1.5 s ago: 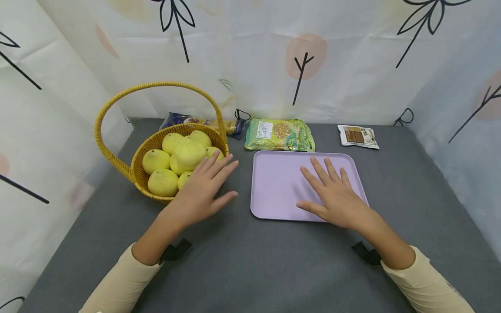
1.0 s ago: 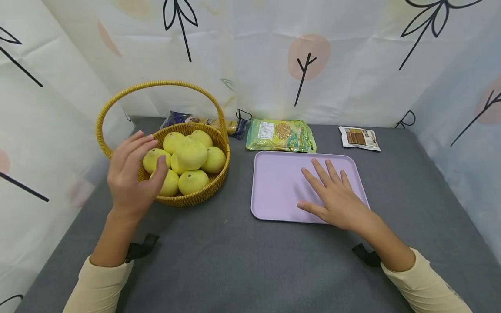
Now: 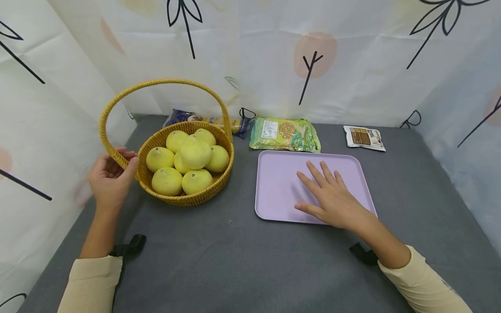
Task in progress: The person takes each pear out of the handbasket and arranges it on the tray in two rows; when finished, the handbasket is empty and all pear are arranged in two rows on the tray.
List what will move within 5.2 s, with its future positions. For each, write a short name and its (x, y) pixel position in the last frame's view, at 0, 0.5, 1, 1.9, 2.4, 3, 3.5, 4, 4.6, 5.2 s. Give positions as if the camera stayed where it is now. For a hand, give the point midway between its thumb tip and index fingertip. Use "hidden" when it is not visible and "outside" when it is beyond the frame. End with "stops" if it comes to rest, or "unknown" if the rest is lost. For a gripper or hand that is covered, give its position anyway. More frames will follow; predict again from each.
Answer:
yellow-green pear: (196, 153) (196, 153) (196, 153) (196, 153) (196, 153) (195, 152) (195, 153) (196, 151) (211, 146) (242, 144)
left hand: (128, 155) (131, 157) (135, 161) stops
right hand: (297, 190) (294, 188) (283, 175) (242, 147) (204, 143) (190, 148) (189, 149) (192, 148) (209, 144) (241, 142)

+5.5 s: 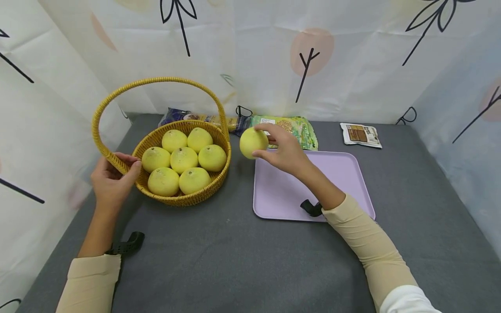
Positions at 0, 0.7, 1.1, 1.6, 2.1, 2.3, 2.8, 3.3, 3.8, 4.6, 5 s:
yellow-green pear: (254, 143) (267, 153) stops
right hand: (252, 141) (266, 152) (265, 151) (263, 150) (242, 144) (227, 146) (207, 154) (205, 155) (206, 159) (204, 155) (205, 151)

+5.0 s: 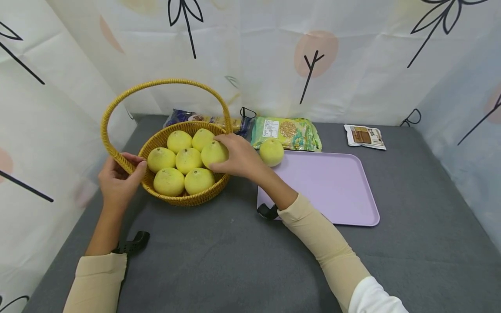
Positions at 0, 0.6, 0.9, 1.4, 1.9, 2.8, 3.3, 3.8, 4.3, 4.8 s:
yellow-green pear: (215, 155) (231, 148) (247, 143) (268, 136) (292, 135) (299, 155) stops
right hand: (210, 151) (226, 146) (242, 140) (265, 133) (288, 131) (293, 151) (292, 148) (287, 142) (237, 153) (198, 182)

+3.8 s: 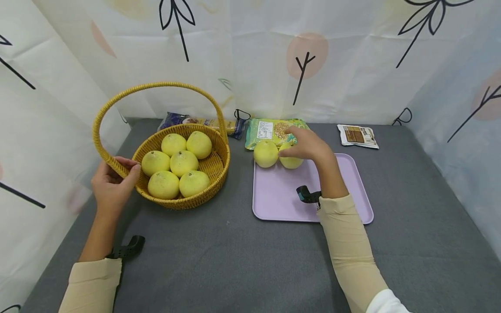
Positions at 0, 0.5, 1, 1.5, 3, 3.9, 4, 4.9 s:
yellow-green pear: (194, 184) (194, 184) (194, 184) (193, 184) (195, 178) (220, 164) (226, 164) (274, 149)
right hand: (281, 143) (231, 154) (192, 184) (188, 185) (188, 175) (216, 161) (222, 160) (272, 144)

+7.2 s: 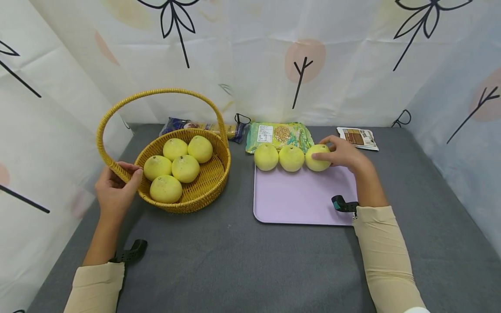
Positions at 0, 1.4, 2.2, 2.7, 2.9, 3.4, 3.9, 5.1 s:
right hand: (316, 151) (311, 153) (313, 148) (301, 138) (283, 138) (220, 157) (195, 148) (196, 147)

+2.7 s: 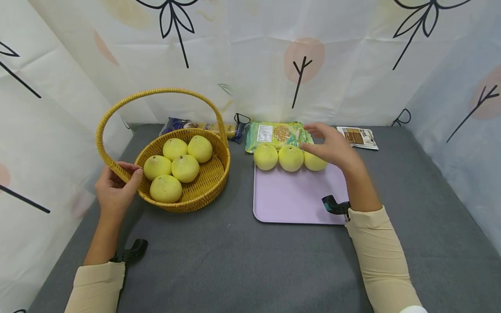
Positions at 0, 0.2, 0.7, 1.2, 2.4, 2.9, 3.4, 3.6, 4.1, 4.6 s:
right hand: (301, 138) (282, 137) (219, 157) (194, 148) (195, 147) (195, 147) (196, 145) (195, 144) (195, 145) (189, 152)

